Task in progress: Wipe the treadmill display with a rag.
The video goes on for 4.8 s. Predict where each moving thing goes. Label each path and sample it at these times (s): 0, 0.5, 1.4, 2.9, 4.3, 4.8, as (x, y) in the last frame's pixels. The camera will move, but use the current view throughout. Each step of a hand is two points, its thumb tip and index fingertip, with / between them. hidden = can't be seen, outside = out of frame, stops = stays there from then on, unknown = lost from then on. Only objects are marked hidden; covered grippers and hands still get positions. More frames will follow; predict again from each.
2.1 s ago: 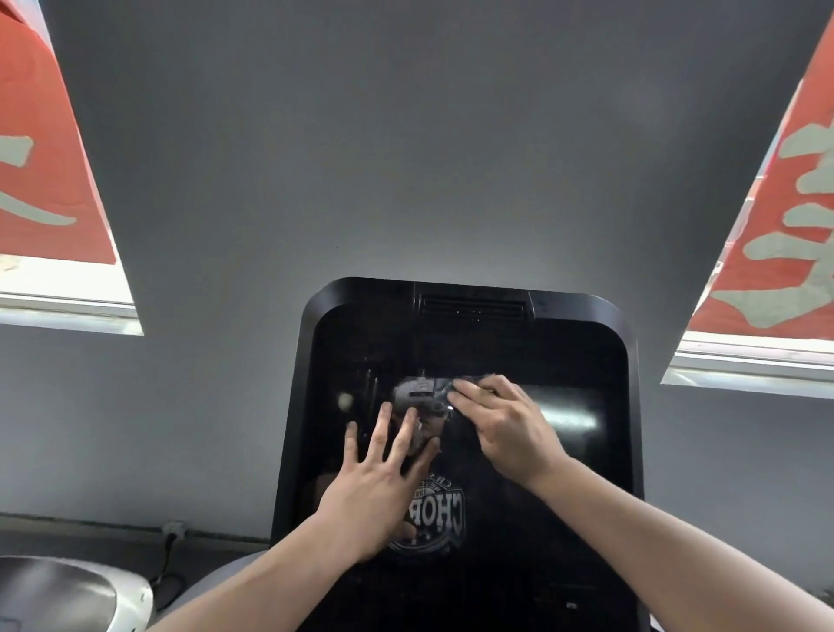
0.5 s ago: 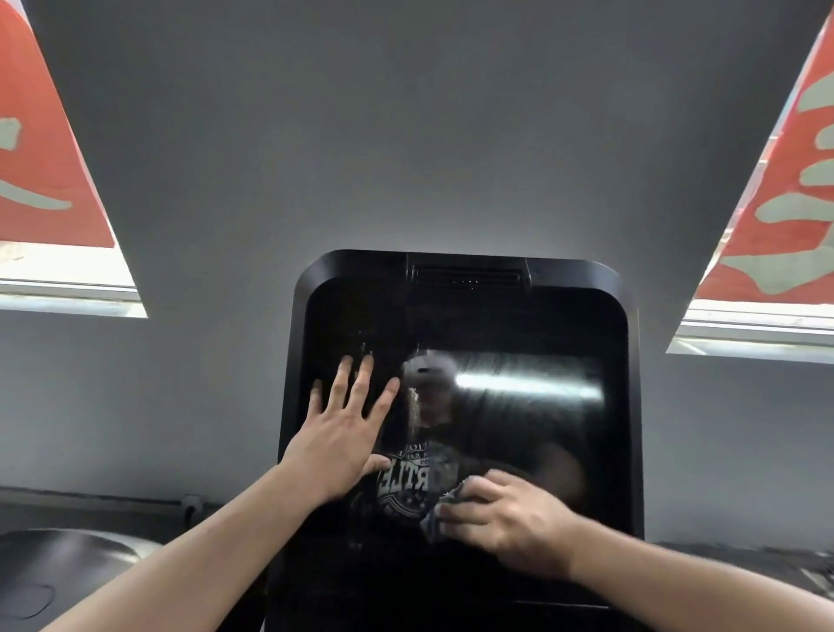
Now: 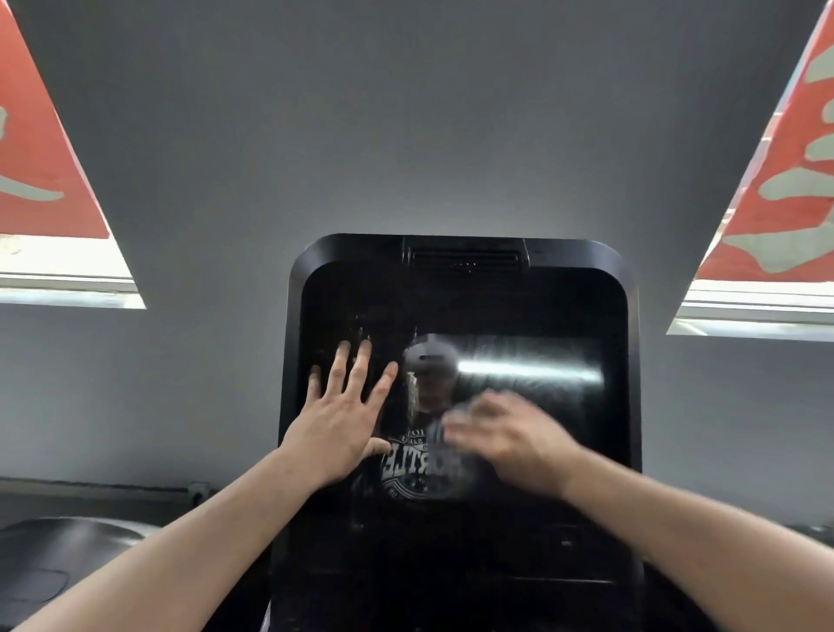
blue and white striped rag: (456, 425) (457, 406) (442, 550) (418, 576) (379, 303) (375, 298)
left hand: (394, 443)/(389, 358) (393, 445)/(389, 358) (394, 445)/(390, 359) (393, 444)/(390, 359) (396, 332)/(406, 294) (410, 317)/(426, 290)
right hand: (472, 430)/(447, 432) (483, 432)/(454, 411) (452, 572)/(435, 566) (434, 586)/(411, 605) (481, 279)/(465, 242) (473, 279)/(464, 241)

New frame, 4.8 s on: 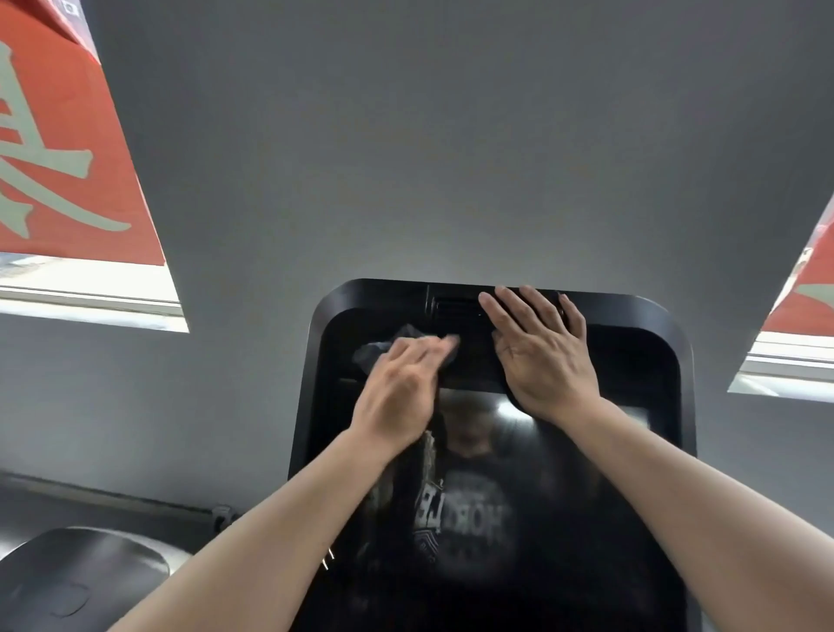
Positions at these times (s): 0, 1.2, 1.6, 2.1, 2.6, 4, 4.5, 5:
blue and white striped rag: (395, 348) (360, 342) (380, 365) (397, 385) (393, 392) (370, 412) (377, 408) (393, 411)
left hand: (431, 370)/(450, 342) (360, 365)/(374, 342) (380, 382)/(389, 360) (402, 396)/(417, 382) (424, 402)/(434, 393) (407, 433)/(422, 427) (422, 448)/(441, 446) (434, 468)/(452, 471)

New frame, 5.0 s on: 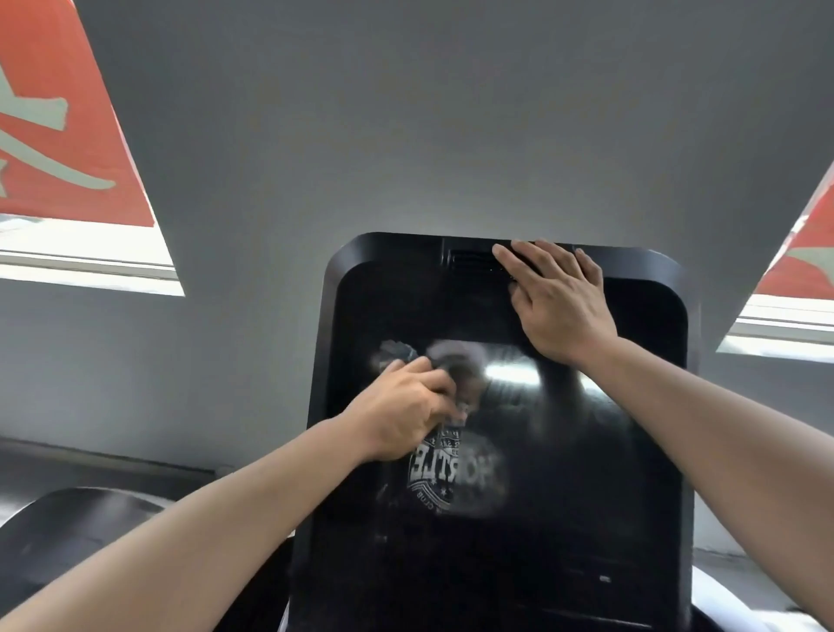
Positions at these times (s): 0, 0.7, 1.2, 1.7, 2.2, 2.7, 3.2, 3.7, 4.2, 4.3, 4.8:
blue and white striped rag: (410, 361) (404, 368) (380, 339) (395, 393) (376, 355) (382, 416) (360, 433) (361, 418) (389, 399) (441, 439) (404, 450)
left hand: (451, 414)/(468, 417) (433, 425)/(455, 429) (419, 363)/(437, 360) (416, 454)/(435, 468) (397, 369)/(411, 361) (380, 427)/(376, 425) (349, 441)/(354, 417) (352, 436)/(355, 408) (390, 410)/(389, 389) (446, 453)/(459, 427) (424, 476)/(450, 464)

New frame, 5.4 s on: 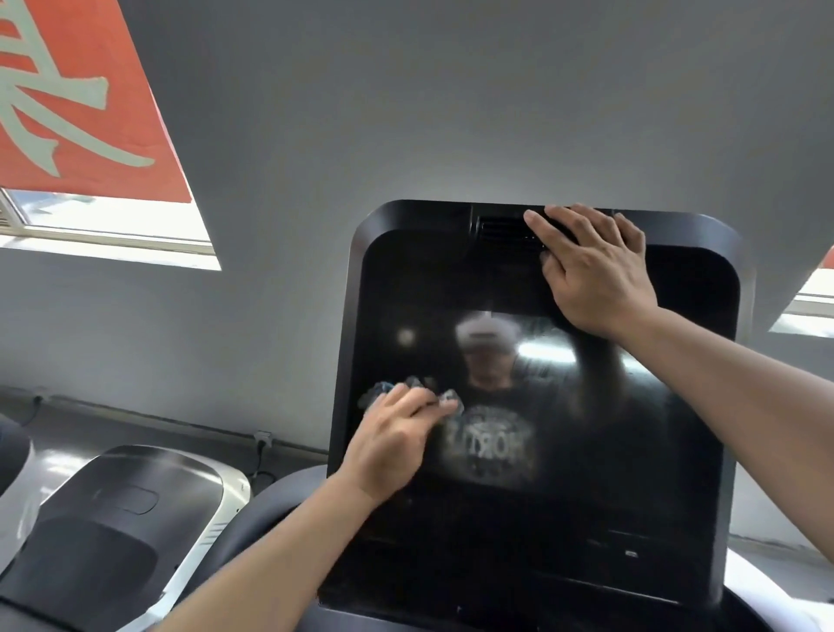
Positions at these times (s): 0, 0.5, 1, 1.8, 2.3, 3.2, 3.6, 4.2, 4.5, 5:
blue and white striped rag: (413, 396) (454, 402) (412, 419) (395, 496) (356, 510) (351, 532) (344, 539) (481, 537) (350, 520) (466, 540)
left hand: (435, 415)/(454, 400) (458, 409)/(469, 391) (364, 376)/(386, 337) (328, 415)/(354, 347) (328, 418)/(355, 350) (331, 417)/(354, 353) (331, 415)/(354, 350) (326, 421)/(355, 352) (329, 419)/(355, 352) (343, 414)/(357, 355)
right hand: (551, 253)/(540, 208) (516, 320)/(517, 279) (439, 408)/(434, 378) (385, 525)/(368, 501) (362, 532)/(353, 530) (369, 562)/(347, 554) (356, 589)/(334, 539) (490, 564)/(489, 518) (357, 540)/(349, 512) (469, 551)/(469, 519)

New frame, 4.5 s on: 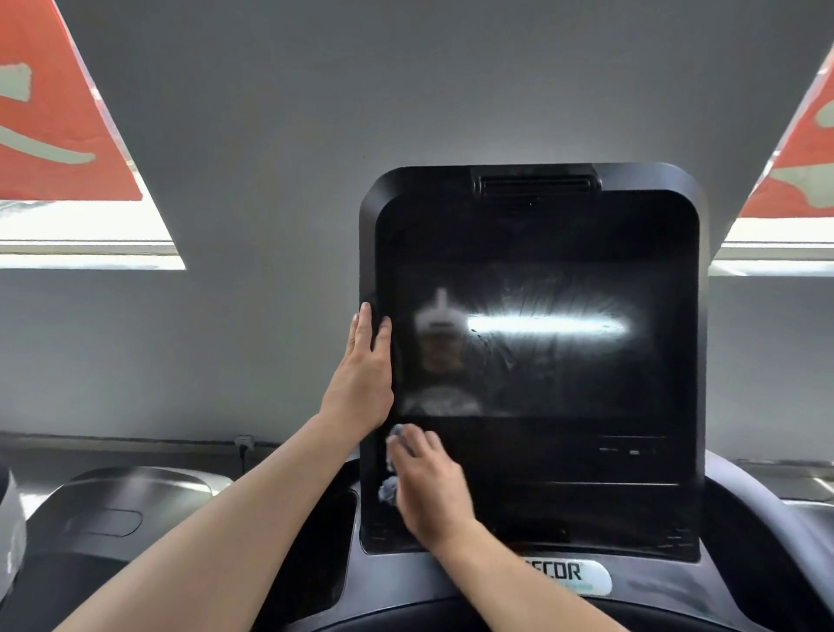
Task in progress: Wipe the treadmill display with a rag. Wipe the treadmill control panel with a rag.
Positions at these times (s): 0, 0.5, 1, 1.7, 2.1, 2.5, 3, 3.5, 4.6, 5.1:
blue and white striped rag: (394, 465) (501, 463) (503, 454) (456, 464) (455, 471) (432, 481) (353, 428) (370, 424) (387, 179) (464, 166)
left hand: (362, 376)/(379, 312) (373, 372)/(380, 316) (416, 374)/(412, 336) (438, 468)/(439, 444) (422, 472)/(413, 423) (408, 481)/(415, 447) (372, 466)/(353, 447) (378, 456)/(357, 421) (385, 214)/(383, 173) (457, 192)/(463, 151)
right hand: (402, 482)/(393, 457) (505, 471)/(501, 446) (514, 439)/(516, 404) (475, 456)/(464, 447) (488, 446)/(473, 434) (457, 478)/(440, 431) (374, 432)/(352, 408) (389, 434)/(382, 417) (399, 184)/(390, 152) (471, 181)/(482, 155)

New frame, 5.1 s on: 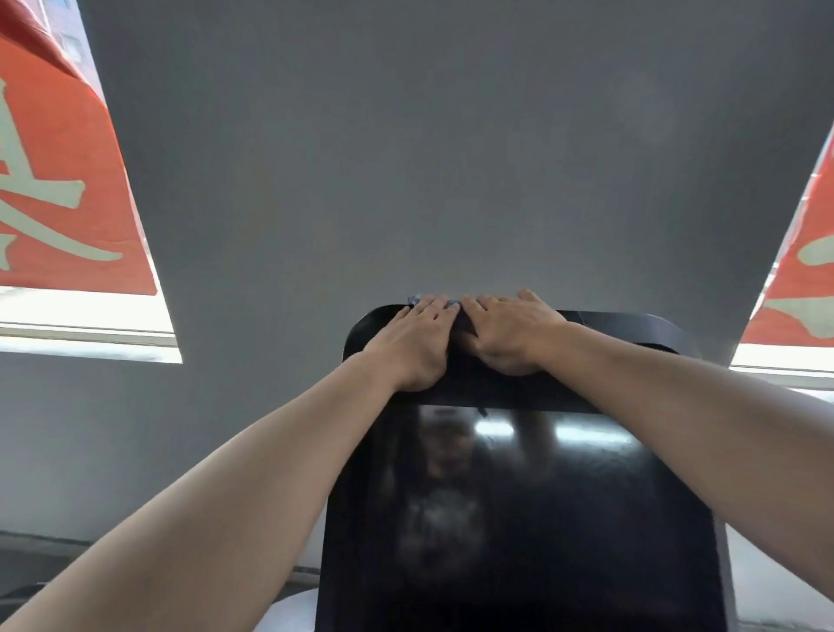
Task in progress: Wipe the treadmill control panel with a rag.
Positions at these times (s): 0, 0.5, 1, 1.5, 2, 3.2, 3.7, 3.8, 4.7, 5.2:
blue and white striped rag: (450, 310) (520, 315) (486, 316) (659, 333) (655, 327) (697, 364) (729, 609) (725, 613) outside outside
left hand: (442, 335)/(449, 295) (382, 339)/(395, 299) (381, 340)/(397, 303) (389, 339)/(394, 312) (516, 336)/(503, 308) (633, 339)/(622, 318) (633, 339)/(625, 314) (633, 339)/(623, 314) (694, 593)/(721, 544) outside
right hand: (455, 329)/(469, 299) (447, 332)/(453, 287) (399, 345)/(425, 295) (576, 336)/(599, 297) (583, 330)/(592, 295) (661, 394)/(690, 355) outside/(725, 592) outside/(724, 590) outside outside

